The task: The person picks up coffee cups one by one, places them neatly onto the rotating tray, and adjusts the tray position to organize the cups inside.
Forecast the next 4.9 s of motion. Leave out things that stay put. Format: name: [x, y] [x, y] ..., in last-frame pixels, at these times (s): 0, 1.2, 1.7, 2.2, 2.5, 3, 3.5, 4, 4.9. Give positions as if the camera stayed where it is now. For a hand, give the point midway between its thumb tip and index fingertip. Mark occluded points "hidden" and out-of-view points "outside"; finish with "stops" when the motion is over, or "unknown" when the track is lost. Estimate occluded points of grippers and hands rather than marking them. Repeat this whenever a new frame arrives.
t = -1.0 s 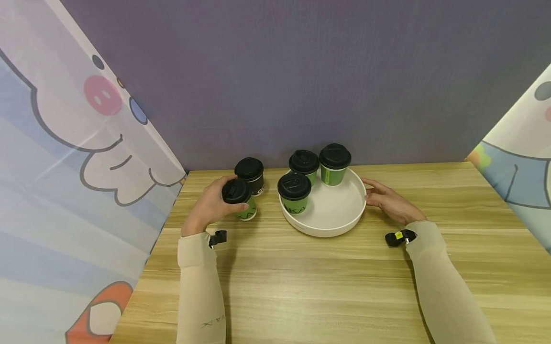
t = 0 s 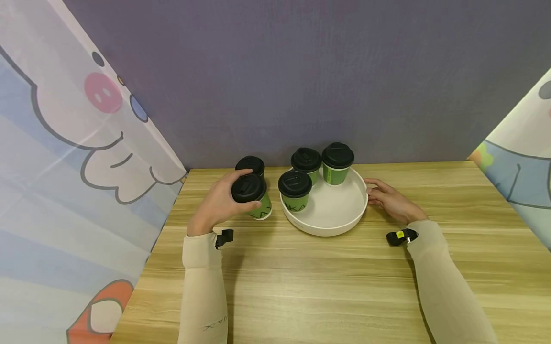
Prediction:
green paper coffee cup with black lid: [252, 196] [281, 197] [288, 197] [295, 197] [300, 198] [306, 199] stops
left hand: [254, 187] [286, 189] [293, 191] [301, 194] [306, 196] [313, 199] stops
right hand: [368, 186] [367, 189] [365, 189] [365, 190] [365, 190] [364, 192] [365, 193] stops

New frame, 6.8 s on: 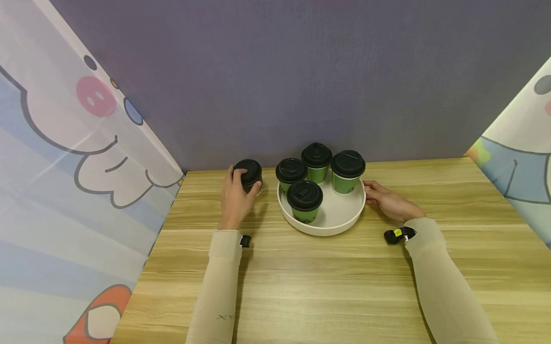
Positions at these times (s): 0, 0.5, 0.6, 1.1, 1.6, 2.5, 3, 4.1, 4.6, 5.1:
black paper coffee cup with black lid: [250, 175] [248, 178] [247, 178] [247, 179] [249, 181] [253, 183] [257, 188] [262, 192] [263, 195] [273, 197]
left hand: [250, 177] [249, 182] [248, 183] [245, 176] [248, 177] [253, 175] [259, 179] [265, 184] [269, 188] [281, 193]

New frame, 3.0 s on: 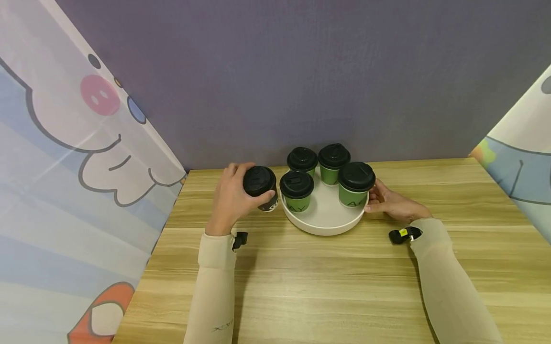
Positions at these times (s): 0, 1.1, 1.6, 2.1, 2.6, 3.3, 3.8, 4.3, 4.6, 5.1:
black paper coffee cup with black lid: [262, 187] [267, 191] [269, 194] [280, 197] [296, 198] [316, 200] [325, 203] stops
left hand: [262, 178] [269, 184] [272, 188] [284, 192] [301, 195] [322, 200] [330, 201] [332, 203] stops

